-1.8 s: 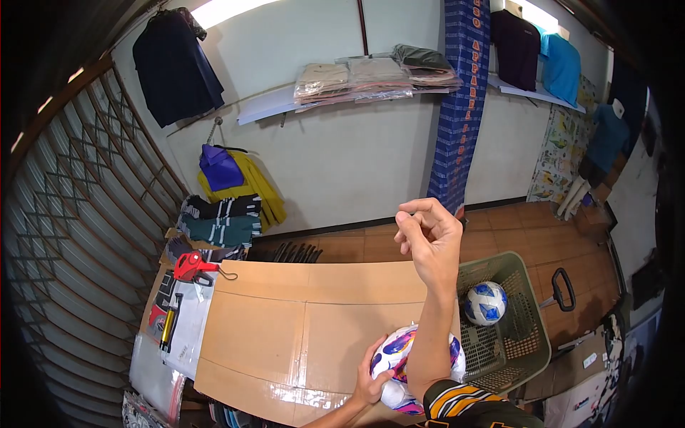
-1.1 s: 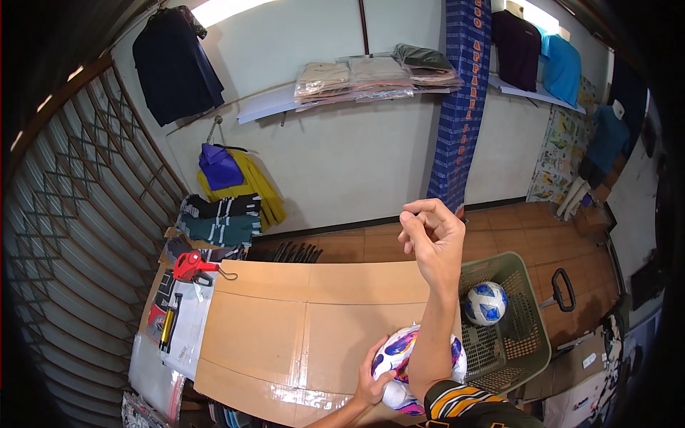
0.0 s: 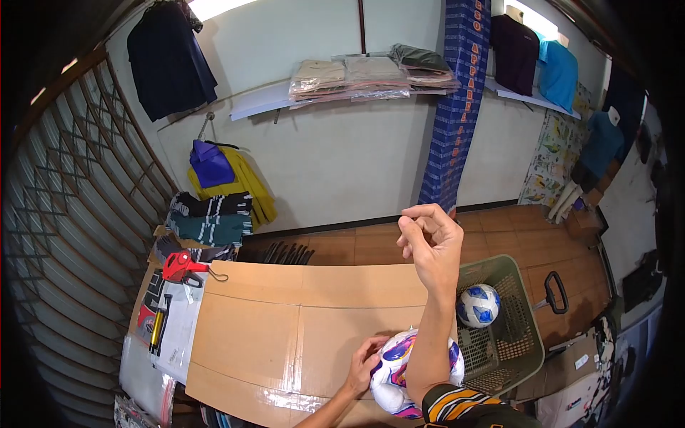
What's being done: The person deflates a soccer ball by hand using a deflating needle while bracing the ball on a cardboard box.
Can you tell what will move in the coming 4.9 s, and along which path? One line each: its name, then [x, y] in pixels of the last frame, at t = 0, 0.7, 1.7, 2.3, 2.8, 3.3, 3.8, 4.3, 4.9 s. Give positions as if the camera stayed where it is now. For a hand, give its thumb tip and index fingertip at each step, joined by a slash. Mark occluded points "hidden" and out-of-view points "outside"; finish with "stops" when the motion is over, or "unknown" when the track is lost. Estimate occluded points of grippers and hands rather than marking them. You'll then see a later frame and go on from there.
left hand: [379, 355]/[385, 337] [379, 336]/[390, 340] stops

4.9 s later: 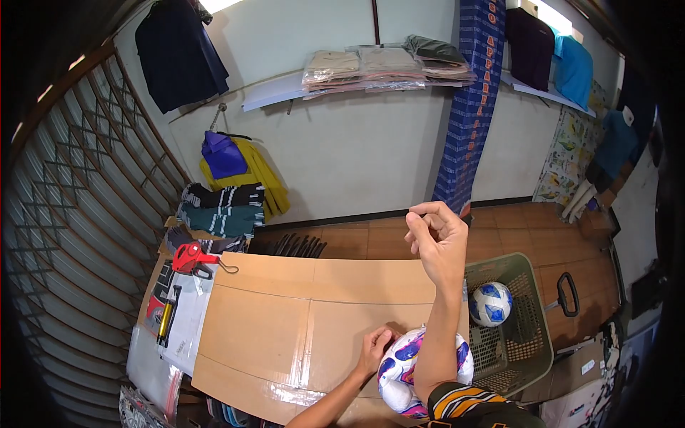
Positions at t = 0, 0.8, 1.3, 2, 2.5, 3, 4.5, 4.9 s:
white soccer ball with purple and pink pattern: [422, 371] [422, 370] [422, 371] [422, 372] [422, 371] [422, 371] [438, 392] [437, 390]
right hand: [410, 214]/[410, 214] [409, 215]/[408, 214] [407, 215]/[407, 215] [407, 216]/[406, 215] [405, 218]/[407, 217] [405, 217]/[405, 218] [389, 262]/[390, 260] [407, 256]/[407, 255]

